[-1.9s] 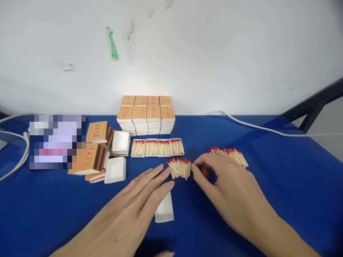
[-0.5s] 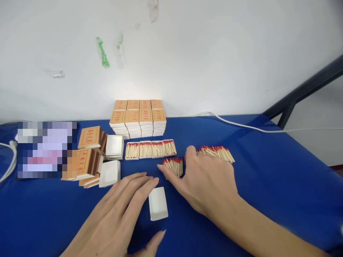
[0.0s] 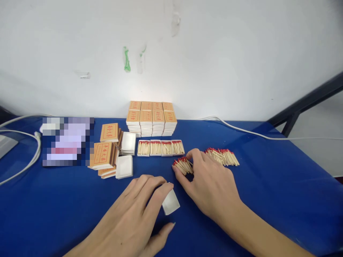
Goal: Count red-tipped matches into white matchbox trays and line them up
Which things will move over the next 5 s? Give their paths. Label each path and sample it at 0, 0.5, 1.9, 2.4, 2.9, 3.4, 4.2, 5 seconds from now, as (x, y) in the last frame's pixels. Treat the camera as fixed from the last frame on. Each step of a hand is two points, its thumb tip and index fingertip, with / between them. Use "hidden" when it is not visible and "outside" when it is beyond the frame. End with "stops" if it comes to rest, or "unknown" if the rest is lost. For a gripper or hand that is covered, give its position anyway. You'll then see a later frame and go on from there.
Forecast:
bunch of red-tipped matches: (183, 166) (184, 170) (183, 174) (182, 174) stops
left hand: (163, 212)/(173, 187) (161, 204)/(174, 190) (161, 206)/(170, 203) (163, 209)/(170, 202) (163, 209)/(170, 198) (163, 207)/(169, 195) (166, 210)/(168, 201) (166, 207)/(166, 199)
right hand: (178, 163)/(188, 165) (177, 174)/(187, 169) (187, 164)/(191, 170) (188, 168)/(192, 172) (192, 169)/(194, 175) (181, 186)/(183, 193) (184, 197)/(173, 194) (182, 193)/(180, 200)

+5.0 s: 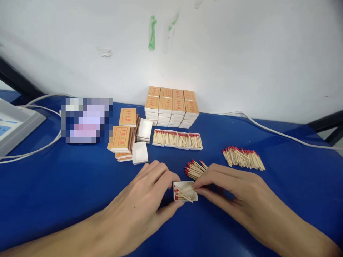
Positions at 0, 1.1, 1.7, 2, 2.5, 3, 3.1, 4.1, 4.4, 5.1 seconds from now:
white matchbox tray: (185, 191) (188, 185) (187, 187) (188, 186) (187, 179) (183, 180) (183, 181) (186, 189) (187, 191) (184, 192)
left hand: (177, 197)/(179, 190) (181, 187)/(184, 181) (180, 189)/(185, 183) (181, 190)/(185, 185) (175, 186)/(184, 173) (174, 184)/(179, 176) (174, 184)/(179, 177) (177, 192)/(183, 184) (179, 195)/(184, 187) (174, 197)/(181, 190)
right hand: (197, 187)/(194, 194) (193, 187)/(193, 186) (193, 188)/(188, 188) (194, 189)/(185, 191) (213, 161)/(213, 159) (216, 168)/(217, 171) (217, 167)/(217, 173) (222, 192)/(208, 197) (201, 195)/(201, 208) (207, 185)/(206, 189)

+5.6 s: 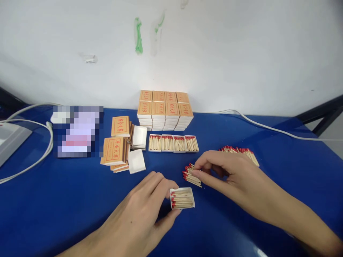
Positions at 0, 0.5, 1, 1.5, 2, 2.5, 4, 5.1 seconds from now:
left hand: (172, 202)/(179, 198) (175, 208)/(187, 205) (177, 207)/(184, 204) (176, 207)/(182, 199) (176, 206)/(182, 201) (174, 203)/(181, 197) (181, 200)/(176, 192) (173, 201)/(172, 198)
right hand: (190, 172)/(196, 181) (195, 172)/(192, 176) (196, 169)/(193, 174) (200, 160)/(197, 163) (196, 168)/(199, 167) (197, 167)/(199, 169) (200, 187)/(195, 196) (193, 175)/(199, 179)

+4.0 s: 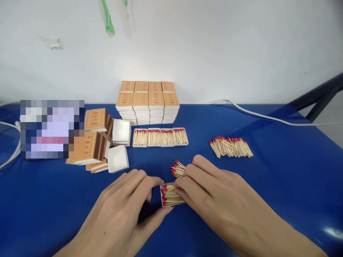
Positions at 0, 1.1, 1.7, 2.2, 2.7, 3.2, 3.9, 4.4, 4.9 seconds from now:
bunch of red-tipped matches: (178, 169) (181, 173) (181, 170) (171, 193) (171, 194) (171, 196) hidden hidden hidden
left hand: (167, 200)/(162, 191) (159, 201)/(157, 198) (161, 201)/(163, 192) (165, 200)/(161, 192) (164, 200)/(160, 195) (163, 200)/(161, 196) (162, 200)/(162, 195) (163, 198)/(162, 194) (164, 201)/(161, 194)
right hand: (187, 184)/(183, 194) (181, 172)/(188, 175) (186, 166)/(191, 174) (180, 193)/(179, 205) (181, 193)/(182, 206) (175, 186)/(175, 195) (186, 172)/(184, 175) (189, 170)/(187, 178) (181, 192)/(182, 207)

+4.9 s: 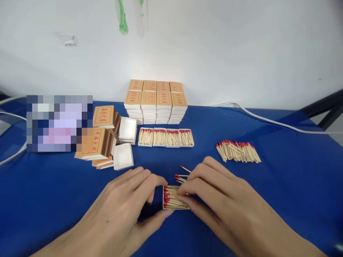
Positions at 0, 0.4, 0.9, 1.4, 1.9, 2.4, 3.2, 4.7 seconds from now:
left hand: (167, 201)/(165, 193) (165, 200)/(164, 196) (166, 198)/(167, 193) (166, 198)/(167, 193) (167, 201)/(165, 196) (161, 200)/(164, 196) (162, 196)/(168, 185) (166, 198)/(167, 191)
right hand: (186, 193)/(186, 208) (184, 186)/(182, 201) (194, 170)/(193, 171) (196, 170)/(193, 178) (187, 190)/(188, 208) (190, 175)/(189, 179) (202, 176)/(195, 189) (185, 196)/(183, 208)

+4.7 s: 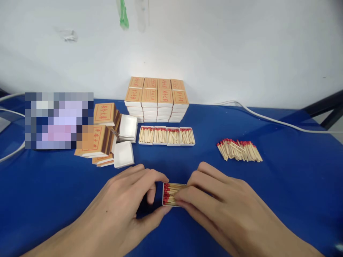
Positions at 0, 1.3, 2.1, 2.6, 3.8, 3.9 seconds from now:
white matchbox tray: (176, 195) (175, 177) (175, 174) (176, 175) (199, 136) (199, 136)
left hand: (166, 196)/(168, 189) (153, 187)/(163, 169) (153, 188)/(161, 170) (154, 188)/(163, 167) (134, 171)/(134, 164) (134, 173)/(136, 166)
right hand: (186, 194)/(184, 207) (181, 208)/(173, 162) (178, 188)/(174, 166) (176, 193)/(171, 165) (195, 144)/(192, 130) (195, 143)/(192, 130)

